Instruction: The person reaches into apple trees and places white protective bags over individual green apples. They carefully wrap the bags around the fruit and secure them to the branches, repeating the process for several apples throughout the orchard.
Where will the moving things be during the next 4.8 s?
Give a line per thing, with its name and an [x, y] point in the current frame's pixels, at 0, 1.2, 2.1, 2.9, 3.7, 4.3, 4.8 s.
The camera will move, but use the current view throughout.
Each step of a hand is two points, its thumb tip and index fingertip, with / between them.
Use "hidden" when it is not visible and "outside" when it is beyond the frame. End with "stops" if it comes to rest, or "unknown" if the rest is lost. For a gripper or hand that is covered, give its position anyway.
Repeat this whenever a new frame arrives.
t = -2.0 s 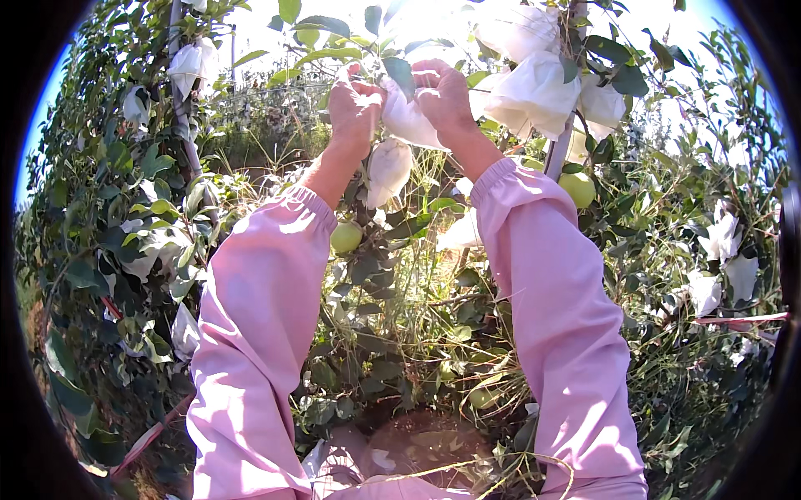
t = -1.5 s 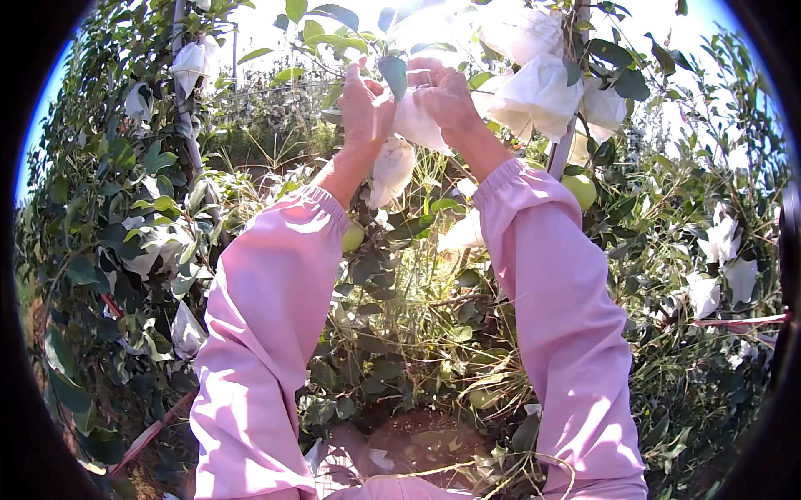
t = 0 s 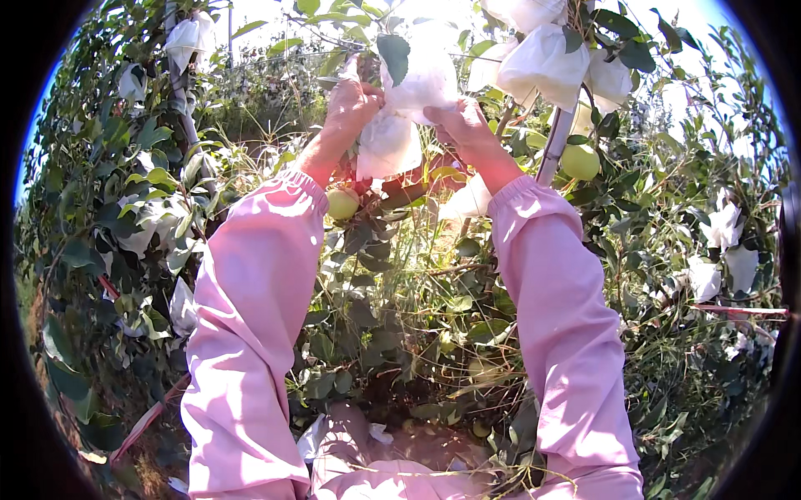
white fruit bag: [421, 85] [460, 235] hidden hidden hidden hidden hidden
white fruit bag: [388, 145] [388, 145] [388, 145] [392, 140] [402, 135] [407, 201] [434, 463]
left hand: [377, 101]/[371, 78] [380, 263]/[394, 250] [382, 115]/[373, 92] [370, 126]/[365, 96] [370, 111]/[369, 86] [357, 182]/[352, 134] [338, 276]/[346, 263]
right hand: [424, 113]/[427, 109] [509, 288]/[504, 295] [422, 118]/[421, 108] [403, 108]/[408, 105] [405, 107]/[413, 90] [397, 207]/[392, 193] [430, 454]/[411, 442]

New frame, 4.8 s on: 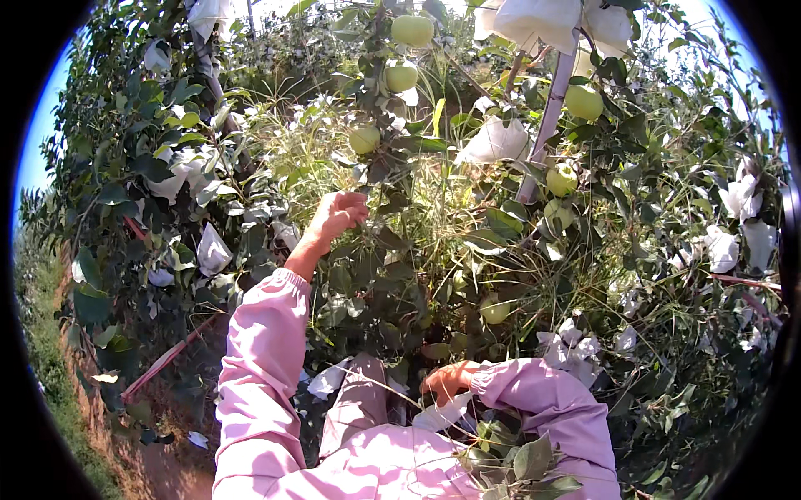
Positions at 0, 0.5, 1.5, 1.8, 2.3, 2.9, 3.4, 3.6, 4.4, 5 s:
white fruit bag: [538, 19] [538, 19] [542, 13] [553, 6] [542, 28] [550, 10] [505, 94] [469, 291] hidden hidden
left hand: [356, 211]/[365, 200] [449, 141]/[461, 134] outside [556, 25]/outside [534, 69]/[538, 63] [550, 24]/[538, 18] [494, 108]/[491, 102] [463, 292]/[473, 285] [425, 158]/[441, 121] [374, 238]/[391, 228]
right hand: [439, 401]/[422, 388] [536, 94]/[529, 75] [576, 6]/outside [555, 23]/[573, 12] [556, 60]/[563, 59] [562, 45]/[565, 45] [514, 142]/[523, 145] [480, 294]/[480, 251] [456, 136]/[455, 103] [441, 213]/[429, 199]

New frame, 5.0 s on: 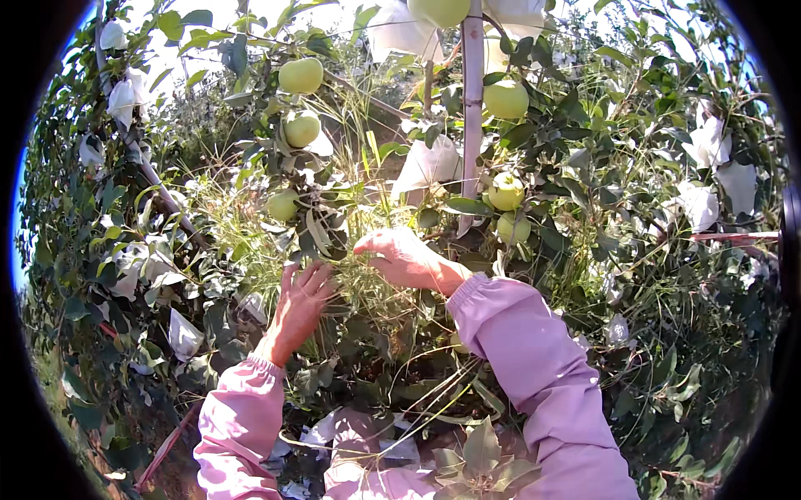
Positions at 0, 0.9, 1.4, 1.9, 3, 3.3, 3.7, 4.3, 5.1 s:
white fruit bag: outside outside outside outside outside outside outside outside [340, 42]
left hand: [320, 299]/[334, 286] [391, 457]/[397, 452] [389, 451]/[395, 447] [372, 404]/[378, 405] outside outside outside outside [321, 64]/[326, 54]
right hand: [377, 261]/[361, 250] [476, 117]/[475, 114] [455, 122]/[457, 118] [464, 154]/[461, 137] outside outside outside outside outside

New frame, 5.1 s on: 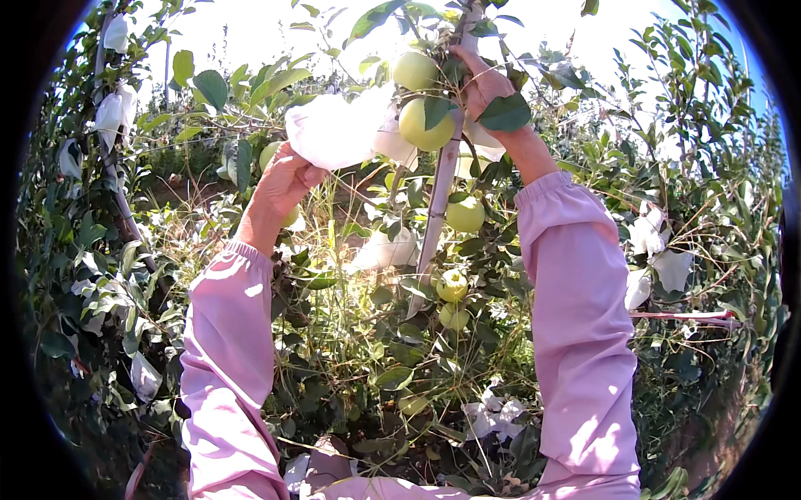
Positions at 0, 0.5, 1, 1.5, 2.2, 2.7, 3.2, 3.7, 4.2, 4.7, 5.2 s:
white fruit bag: [496, 125] [496, 125] [496, 125] [496, 125] [495, 122] [486, 124] [485, 120] [500, 117] [489, 110] [490, 111] [499, 115]
left hand: [315, 151]/[321, 140] [363, 211]/[378, 195] [386, 113]/[389, 87] [401, 133]/[417, 129] [487, 92]/[493, 72] [480, 89]/[481, 62] [489, 77]/[492, 72] [491, 81]/[499, 75] [486, 122]/[499, 95] [494, 124]/[503, 98] [487, 102]/[486, 95]
right hand: [477, 77]/[458, 51] [477, 117]/[467, 112] [391, 171]/[382, 155] [535, 132]/[524, 127] [515, 106]/[508, 95] [502, 111]/[497, 87] [510, 104]/[516, 96] [505, 165]/[506, 153] [484, 139]/[484, 135] [491, 155]/[488, 149] [511, 108]/[516, 105]

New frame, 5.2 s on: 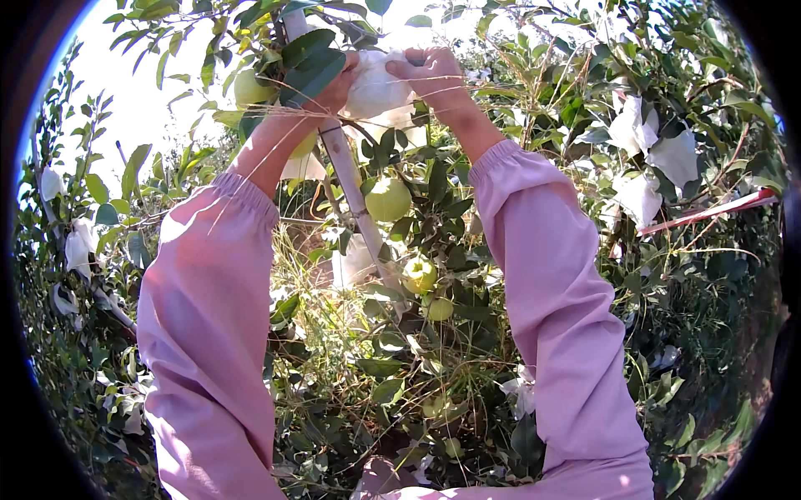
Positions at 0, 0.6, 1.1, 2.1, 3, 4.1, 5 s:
white fruit bag: [377, 84] [368, 81] [365, 84] [364, 90] [360, 93] [380, 83] [367, 81]
left hand: [351, 79]/[348, 72] [357, 63]/[345, 48] [344, 78]/[331, 67] [343, 107]/[340, 64] [334, 78]/[337, 62] [358, 101]/[362, 53] [363, 91]/[381, 44]
right hand: [385, 70]/[392, 64] [394, 69]/[385, 53] [403, 55]/[405, 65] [388, 123]/[389, 113] [391, 74]/[383, 71] [413, 103]/[412, 98] [365, 110]/[365, 93]

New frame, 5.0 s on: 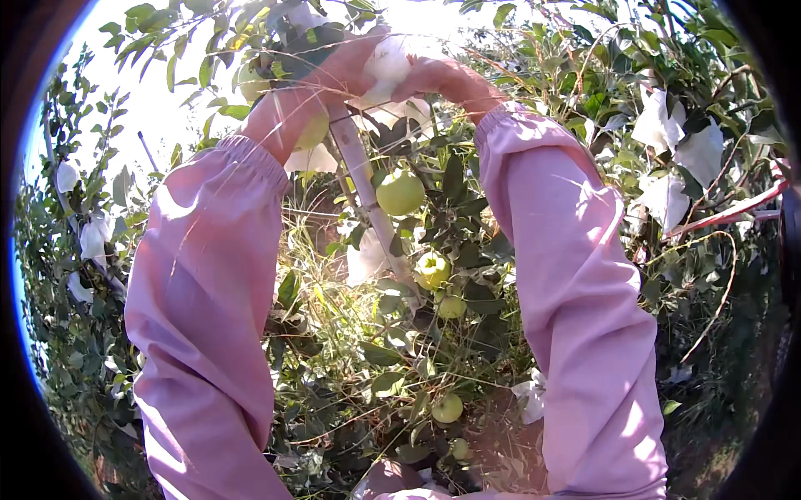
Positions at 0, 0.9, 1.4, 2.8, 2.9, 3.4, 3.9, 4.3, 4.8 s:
white fruit bag: [387, 67] [388, 72] [383, 76] [394, 72] [386, 80] [393, 71] [405, 104] [440, 216] [352, 477]
left hand: [381, 77]/[399, 29] [373, 73]/[374, 46] [353, 65]/[358, 50] [376, 59]/[377, 34] [363, 64]/[360, 43] [381, 47]/[375, 38] [369, 69]/[374, 53] [376, 76]/[370, 57] [326, 387]/[331, 369]
right hand: [385, 97]/[386, 80] [399, 87]/[400, 81] [406, 92]/[415, 86] [411, 116]/[398, 111] [385, 130]/[376, 129] [398, 110]/[395, 112] [427, 144]/[432, 137] [486, 276]/[490, 276] [474, 433]/[461, 420]

